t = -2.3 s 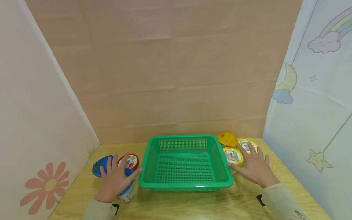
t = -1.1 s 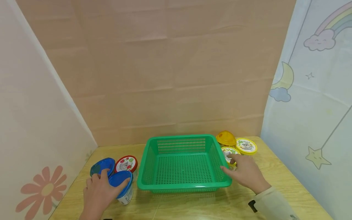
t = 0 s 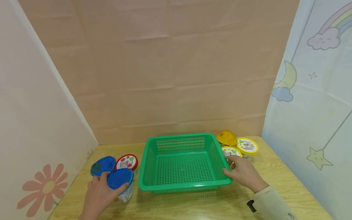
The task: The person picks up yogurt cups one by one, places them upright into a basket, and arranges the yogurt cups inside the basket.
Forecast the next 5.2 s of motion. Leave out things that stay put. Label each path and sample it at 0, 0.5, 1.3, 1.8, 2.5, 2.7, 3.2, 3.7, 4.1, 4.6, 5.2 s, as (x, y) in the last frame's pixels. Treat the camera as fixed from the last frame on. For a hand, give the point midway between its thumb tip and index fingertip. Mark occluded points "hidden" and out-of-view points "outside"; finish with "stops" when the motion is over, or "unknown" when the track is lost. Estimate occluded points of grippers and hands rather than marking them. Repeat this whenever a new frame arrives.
blue-lidded yogurt cup: (122, 185) (123, 174) (130, 160) (143, 146) (156, 144) (157, 145) (158, 149) (160, 151) stops
left hand: (118, 181) (119, 172) (128, 155) (140, 143) (154, 142) (156, 145) (158, 148) (160, 148) stops

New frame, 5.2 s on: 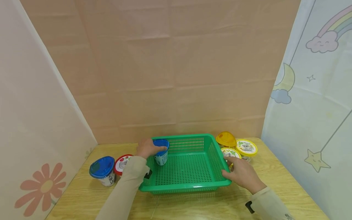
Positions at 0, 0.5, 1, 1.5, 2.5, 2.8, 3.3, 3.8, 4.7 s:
red-lidded yogurt cup: (123, 166) (123, 166) (123, 166) (131, 163) (133, 164) stops
left hand: (161, 148) (153, 143) (125, 167) (125, 169) (128, 166) (130, 164) stops

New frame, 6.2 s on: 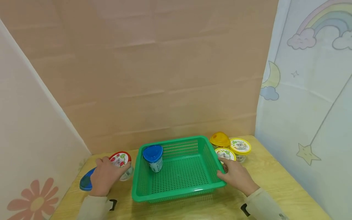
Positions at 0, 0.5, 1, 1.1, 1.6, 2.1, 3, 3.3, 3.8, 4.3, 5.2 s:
red-lidded yogurt cup: (122, 165) (121, 161) (127, 158) (128, 158) (137, 158) (141, 161) (148, 166) (149, 169) (152, 172) (152, 173) (154, 176)
left hand: (120, 166) (119, 162) (124, 158) (125, 157) (135, 157) (139, 159) (148, 163) (150, 166) (154, 171) (155, 173) (156, 175)
right hand: (221, 167) (221, 166) (221, 167) (221, 167) (221, 166) (221, 166) (221, 166) (222, 166) (221, 165) (221, 166) (222, 159)

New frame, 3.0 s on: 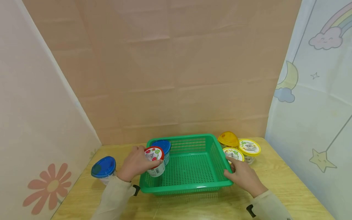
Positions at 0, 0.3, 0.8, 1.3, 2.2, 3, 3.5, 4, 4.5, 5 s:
red-lidded yogurt cup: (155, 161) (156, 163) (158, 166) (159, 167) (160, 170) stops
left hand: (155, 158) (157, 160) (161, 166) (162, 168) (162, 169) (164, 173) stops

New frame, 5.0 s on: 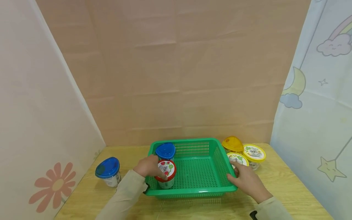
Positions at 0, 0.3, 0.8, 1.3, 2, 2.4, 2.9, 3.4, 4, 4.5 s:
blue-lidded yogurt cup: (109, 172) (109, 172) (109, 172) (109, 172) (112, 172) (112, 172) (112, 171) (111, 171) (114, 172) (121, 167)
left hand: (165, 175) (164, 174) (155, 162) (136, 159) (110, 164) (106, 167) (107, 168) (108, 168) (110, 168) (117, 164)

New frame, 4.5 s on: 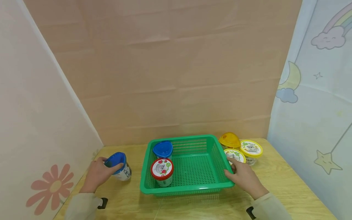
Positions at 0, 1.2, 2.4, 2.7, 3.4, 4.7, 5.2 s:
blue-lidded yogurt cup: (119, 166) (139, 142) (173, 137) (178, 139) (183, 148) (184, 152) (184, 152)
left hand: (114, 164) (135, 139) (173, 133) (179, 134) (185, 143) (187, 149) (185, 145)

